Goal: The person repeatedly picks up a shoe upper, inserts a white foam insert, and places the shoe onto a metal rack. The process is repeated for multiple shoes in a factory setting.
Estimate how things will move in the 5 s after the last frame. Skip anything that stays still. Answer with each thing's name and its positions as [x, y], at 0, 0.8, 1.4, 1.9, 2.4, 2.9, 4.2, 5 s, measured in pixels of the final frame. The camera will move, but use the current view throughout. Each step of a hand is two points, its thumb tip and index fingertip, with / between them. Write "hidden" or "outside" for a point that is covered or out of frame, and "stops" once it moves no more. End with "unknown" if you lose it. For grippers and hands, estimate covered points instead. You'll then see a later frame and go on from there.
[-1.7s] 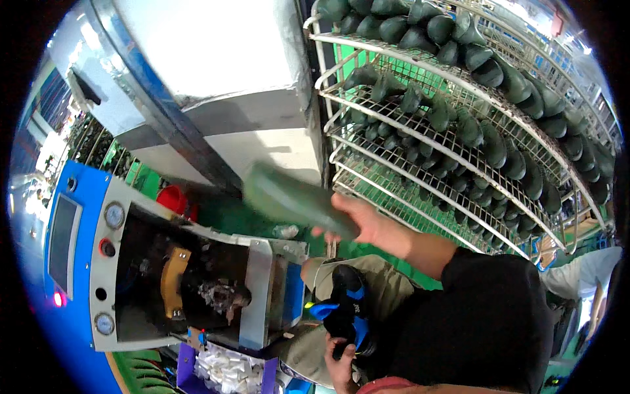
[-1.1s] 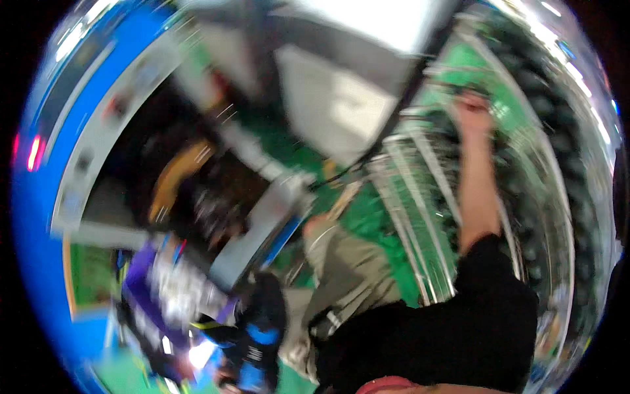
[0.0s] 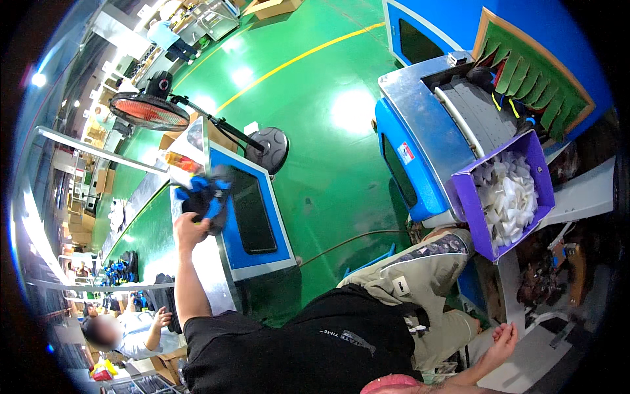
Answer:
black and blue shoe: [520, 118] [524, 124] [485, 119] [493, 306] [481, 352] [558, 329] [516, 347] [441, 349]
green shoe last: hidden hidden hidden hidden [494, 327] [565, 296] [555, 303] [512, 364]
left hand: [206, 221]/[196, 215] [527, 137]/[507, 121] [451, 143]/[450, 120] [463, 312]/[465, 281] [472, 290]/[486, 293] [505, 329]/[527, 315] [506, 308]/[498, 322] [411, 357]/[424, 341]
right hand: [510, 327]/[513, 322] [512, 305]/[502, 313] [507, 291]/[509, 293] [478, 316]/[510, 314] [488, 363]/[494, 337] [567, 320]/[583, 317] [482, 353]/[518, 356] [486, 381]/[492, 371]

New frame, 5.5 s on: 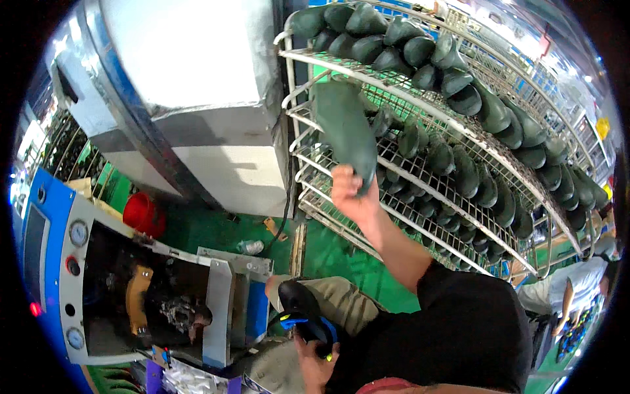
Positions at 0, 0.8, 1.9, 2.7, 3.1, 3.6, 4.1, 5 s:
black and blue shoe: [307, 317] outside outside stops
black and blue shoe: hidden hidden outside [288, 369] [294, 360] [220, 335] [172, 303] [180, 320]
green shoe last: hidden hidden outside [279, 373] [288, 359] [208, 341] [185, 337] [145, 325]
small white insert: hidden hidden outside [263, 377] [272, 360] [246, 358] [258, 351] hidden
left hand: [334, 342]/[320, 338] outside outside [322, 380]/[295, 368] outside [251, 361]/[248, 358] [260, 354]/[263, 355] [238, 356]/[238, 350]
right hand: [370, 156]/[353, 168] [247, 268]/[246, 270] [218, 315]/[229, 309] [290, 350]/[286, 352] [308, 340]/[289, 324] [230, 329]/[198, 289] [164, 313]/[135, 285] [197, 323]/[159, 303]

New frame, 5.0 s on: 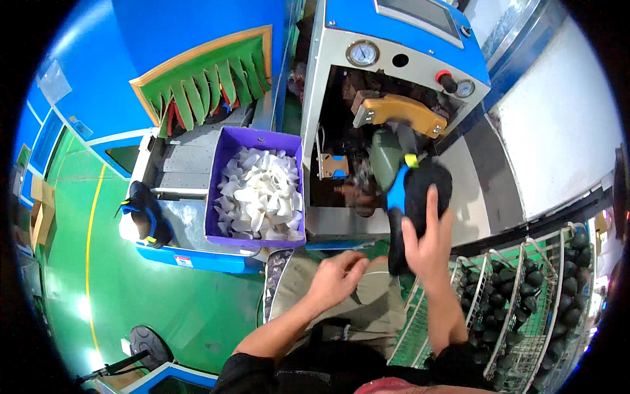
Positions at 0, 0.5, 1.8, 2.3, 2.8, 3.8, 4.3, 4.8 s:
black and blue shoe: [147, 215] [147, 215] hidden [130, 206] [126, 217] hidden hidden hidden
black and blue shoe: [418, 209] [375, 312] [218, 230] [164, 208] [154, 215] outside hidden hidden
black and blue shoe: hidden hidden hidden [215, 125] [215, 125] [215, 125] [221, 121] [198, 141]
green shoe last: [386, 158] [398, 193] hidden hidden hidden hidden hidden hidden
left hand: [365, 263]/[363, 258] [360, 323]/[353, 315] [172, 263]/[169, 246] [162, 236]/[152, 226] [163, 238]/[150, 229] [163, 331]/[157, 326] [227, 126]/[212, 117] [199, 160]/[187, 148]
right hand: [407, 222]/[432, 187] [410, 226]/[396, 212] [519, 326]/[515, 329] [471, 258]/[464, 253] [421, 271]/[420, 263] [388, 220]/[387, 222] [371, 231]/[377, 238] [367, 224]/[373, 231]

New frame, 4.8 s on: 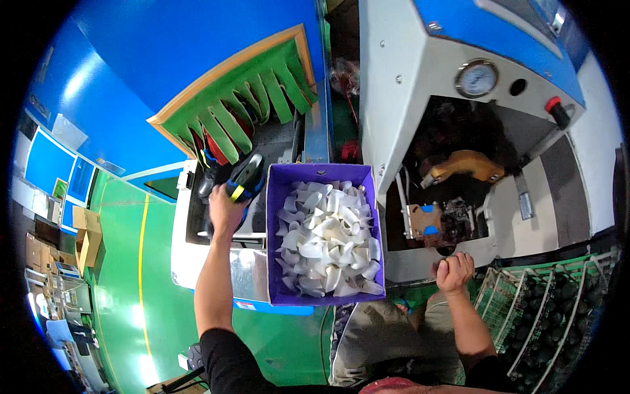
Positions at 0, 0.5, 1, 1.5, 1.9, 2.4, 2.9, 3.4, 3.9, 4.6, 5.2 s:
black and blue shoe: [239, 189] [278, 355] [431, 360] [470, 348] [472, 319] [505, 228] [483, 220] [492, 279] [451, 350] [441, 350] [443, 328]
green shoe last: [250, 170] [241, 328] [390, 326] [449, 313] [442, 311] [457, 283] [472, 249] [484, 209] [494, 249] [534, 319] hidden
small white insert: hidden hidden hidden [453, 287] [425, 294] [461, 256] [363, 281] hidden hidden hidden hidden
left hand: [245, 199]/[228, 187] [269, 357]/[258, 341] [405, 351]/[372, 339] [377, 320]/[397, 320] [430, 299]/[427, 294] [457, 261]/[465, 256] [368, 288]/[354, 276] [444, 308]/[442, 287] [444, 343]/[436, 336] [428, 374]/[424, 364] [424, 360]/[419, 349]
right hand: [444, 258]/[449, 263] [415, 283]/[427, 265] [422, 355]/[449, 300] [484, 319]/[458, 303] [477, 315]/[481, 268] [487, 206]/[504, 159] [465, 199]/[492, 152] [467, 295]/[504, 267] [498, 273]/[489, 243] [501, 335]/[504, 330] [543, 392]/[552, 382]

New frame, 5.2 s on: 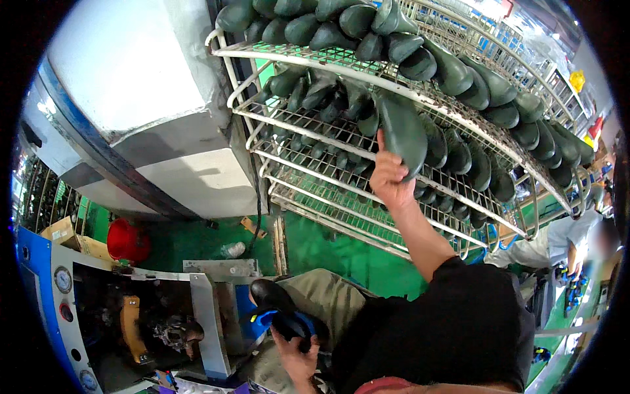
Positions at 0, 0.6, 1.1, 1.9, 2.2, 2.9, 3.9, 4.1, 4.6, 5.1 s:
black and blue shoe: [285, 315] outside outside outside stops
black and blue shoe: outside outside outside outside outside [311, 352] [159, 317] [163, 322] [158, 324] [199, 333]
green shoe last: hidden hidden hidden hidden hidden [291, 371] [145, 342] stops
small white insert: hidden hidden hidden hidden hidden [279, 381] [187, 347] [192, 341] hidden hidden
left hand: [316, 338]/[304, 341] outside outside outside outside [318, 374]/[312, 371] [191, 354]/[191, 342] [194, 347]/[199, 337] outside [225, 372]/[222, 340]
right hand: [408, 144]/[390, 141] [354, 147]/[343, 155] [208, 339]/[218, 330] [211, 339]/[219, 329] [210, 339]/[208, 331] [297, 349]/[293, 349] [149, 333]/[117, 297] [159, 336]/[128, 316] [148, 331]/[118, 319] [229, 343]/[190, 337]

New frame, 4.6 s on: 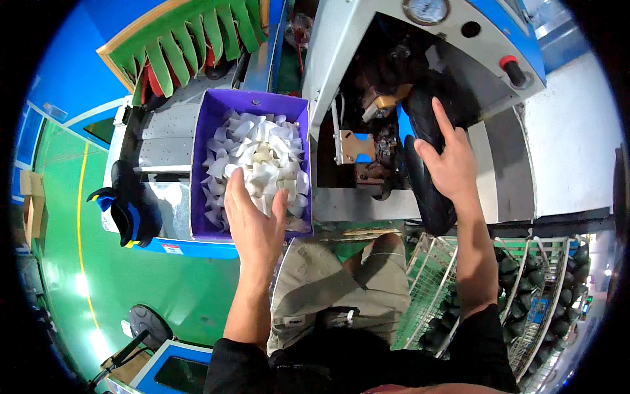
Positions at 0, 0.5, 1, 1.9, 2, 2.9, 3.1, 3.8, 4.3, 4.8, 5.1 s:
black and blue shoe: [130, 205] [130, 205] [130, 205] [130, 205] [130, 205] [130, 205] [119, 198] outside hidden hidden hidden
black and blue shoe: [427, 163] [451, 245] [381, 306] [380, 300] [384, 297] [150, 194] [147, 198] outside hidden hidden hidden
black and blue shoe: hidden hidden hidden hidden hidden [156, 108] [156, 108] [156, 108] [156, 108] [168, 108] [157, 159]
green shoe last: [432, 154] [437, 161] [436, 183] [487, 377] [492, 379] hidden hidden hidden hidden hidden hidden
left hand: [272, 188]/[243, 170] [401, 265]/[403, 242] [377, 326]/[365, 307] [345, 315]/[337, 300] [351, 314]/[343, 299] [150, 240]/[136, 230] [158, 219]/[143, 214] outside [149, 215]/[140, 194] [173, 119]/[155, 110] [160, 189]/[145, 173]
right hand: [421, 144]/[436, 101] [431, 270]/[464, 246] [447, 195]/[423, 180] [466, 389]/[472, 376] [475, 385]/[484, 373] [444, 281]/[439, 276] [446, 264]/[441, 259] [380, 223]/[378, 211] [377, 192]/[380, 201] [376, 205]/[380, 213] [371, 197]/[376, 206]

